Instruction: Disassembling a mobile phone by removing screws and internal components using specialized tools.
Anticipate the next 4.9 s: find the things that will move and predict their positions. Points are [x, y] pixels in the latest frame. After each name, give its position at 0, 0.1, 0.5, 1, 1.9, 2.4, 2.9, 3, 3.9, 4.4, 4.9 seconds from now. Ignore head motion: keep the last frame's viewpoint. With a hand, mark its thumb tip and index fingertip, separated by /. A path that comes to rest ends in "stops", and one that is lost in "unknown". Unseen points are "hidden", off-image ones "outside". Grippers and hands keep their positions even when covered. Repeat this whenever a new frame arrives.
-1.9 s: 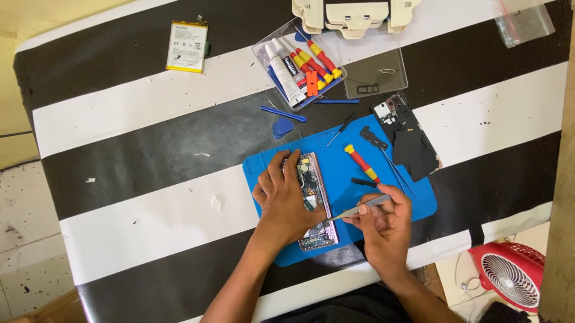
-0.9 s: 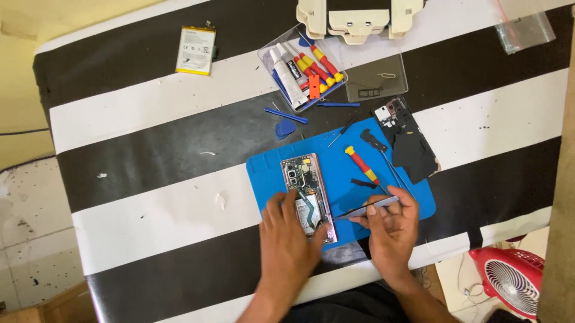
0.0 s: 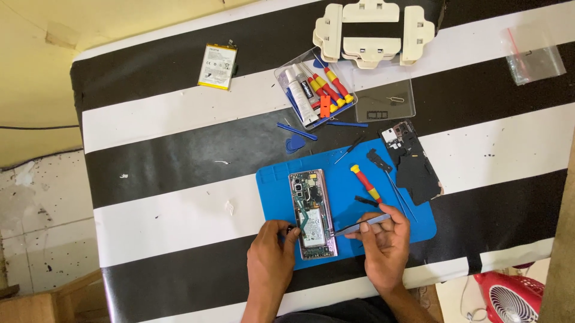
silver metal tweezers: [362, 225] [363, 225] [362, 226] [361, 226] [360, 225] [367, 227] [354, 231] [353, 238] [341, 229] [333, 217] [327, 202]
teal flex ribbon cable: [304, 218] [305, 216] [294, 209] [322, 138] [416, 150] [407, 151] stops
left hand: [295, 231]/[287, 232] [302, 226]/[291, 223] [294, 228]/[291, 228] [313, 153]/[309, 150] [413, 143]/[412, 143] [313, 192]/[313, 172] [318, 209]/[307, 178] [318, 208]/[305, 176] [276, 197]/[285, 170] [278, 196]/[289, 174] [280, 193]/[291, 175]
right hand: [364, 227]/[381, 206] [364, 227]/[380, 206] [363, 227]/[379, 206] [364, 227]/[378, 205] [365, 225]/[376, 206] [371, 228]/[386, 207] [356, 240]/[374, 221] [347, 244]/[357, 225] [333, 238]/[335, 221] [331, 223]/[329, 211] [322, 209]/[323, 198]

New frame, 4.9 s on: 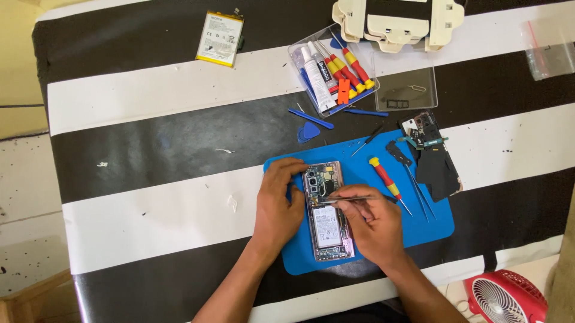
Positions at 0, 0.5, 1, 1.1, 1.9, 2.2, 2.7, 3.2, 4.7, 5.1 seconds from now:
silver metal tweezers: [346, 199] [347, 197] [346, 196] [346, 196] [352, 195] [362, 197] [380, 247] [373, 258] [353, 256] [353, 255]
left hand: [293, 188]/[306, 168] [299, 185]/[309, 169] [303, 184]/[311, 169] [304, 183]/[311, 170] [304, 182]/[311, 169] [304, 183]/[311, 169] [309, 184]/[310, 168] [310, 186]/[310, 169] [347, 228]/[341, 213] [339, 227]/[340, 209]
right hand: [340, 207]/[341, 194] [344, 201]/[348, 190] [344, 199]/[349, 190] [345, 198]/[349, 189] [346, 195]/[349, 191] [356, 197]/[361, 191] [374, 254]/[378, 240] [369, 267]/[366, 248] [357, 278]/[351, 267] [356, 279]/[351, 266]

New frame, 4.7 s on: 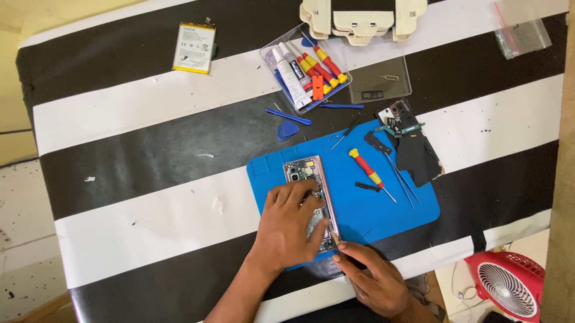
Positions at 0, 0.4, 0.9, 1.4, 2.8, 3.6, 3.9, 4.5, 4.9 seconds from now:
silver metal tweezers: [340, 247] [340, 246] [341, 245] [369, 263] [323, 144] [336, 147] [330, 143] [336, 151] [332, 149]
right hand: [346, 268]/[337, 258] [345, 269]/[337, 257] [343, 267]/[340, 256] [362, 263]/[359, 251] [325, 146]/[312, 112] [336, 148]/[338, 129] [330, 140]/[325, 116] [333, 156]/[332, 145] [328, 153]/[322, 145]

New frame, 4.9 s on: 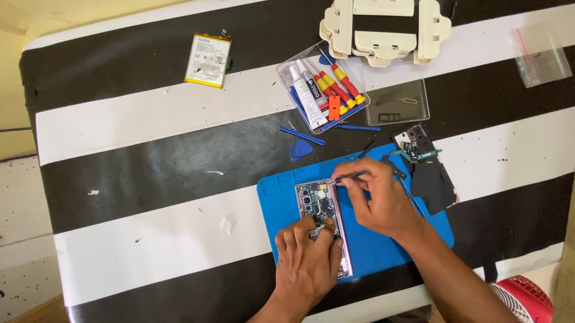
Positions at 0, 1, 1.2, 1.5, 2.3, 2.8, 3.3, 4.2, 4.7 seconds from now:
silver metal tweezers: [349, 177] [343, 160] [352, 172] [349, 178] [331, 187] [331, 189] [328, 184] [330, 184] hidden
left hand: [340, 243]/[329, 229] [340, 243]/[329, 228] [341, 243]/[329, 227] [321, 232]/[317, 218] [292, 206]/[292, 197] stops
right hand: [344, 181]/[337, 172] [342, 163]/[341, 142] [347, 175]/[338, 169] [345, 183]/[339, 173] [324, 191]/[315, 184] [325, 195]/[316, 186] [322, 191]/[321, 180] [322, 190]/[317, 182] [315, 207]/[309, 191]

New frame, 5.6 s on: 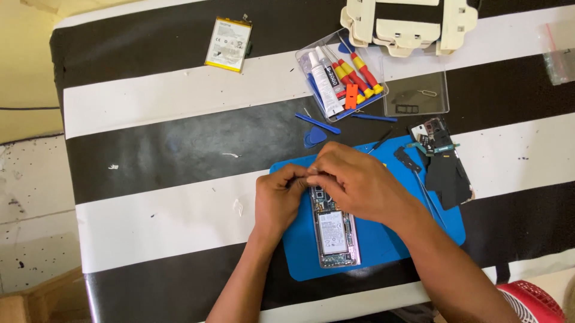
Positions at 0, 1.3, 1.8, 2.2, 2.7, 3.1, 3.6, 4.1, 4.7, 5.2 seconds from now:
silver metal tweezers: hidden [273, 156] [280, 154] [285, 152] [284, 152] [285, 151] stops
small black screwdriver: [377, 144] [377, 144] [377, 144] [377, 144] [377, 144] [383, 147] [341, 161] [327, 161] [321, 162] [322, 161]
left hand: [314, 174]/[314, 176] [276, 162]/[280, 163] [279, 166]/[287, 162] [282, 165]/[289, 161] stops
right hand: [311, 172]/[319, 177] [429, 175]/[432, 166] [377, 133]/[400, 122] [456, 148]/[452, 133] [413, 151]/[409, 137] [396, 141]/[387, 141] [345, 165]/[346, 154] [327, 157]/[326, 143] [321, 157]/[320, 143] [323, 156]/[320, 145]

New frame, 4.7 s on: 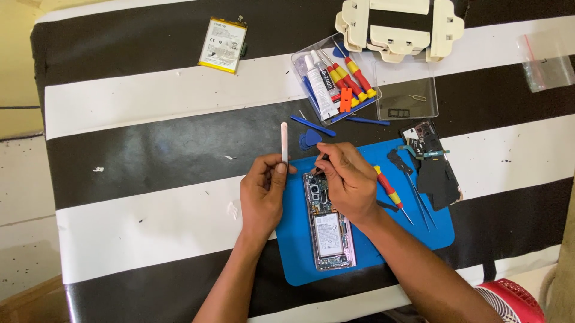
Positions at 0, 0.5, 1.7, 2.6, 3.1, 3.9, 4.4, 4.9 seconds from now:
small black screwdriver: [318, 163] [319, 163] [308, 171] [316, 171] [320, 172] [320, 179] [324, 176] [324, 172]
right hand: [319, 159]/[318, 144] [320, 158]/[317, 146] [309, 170]/[303, 168] [308, 170]/[310, 173] [309, 172]/[313, 175] [305, 180]/[319, 186] [315, 176]/[321, 181] [317, 170]/[321, 174]

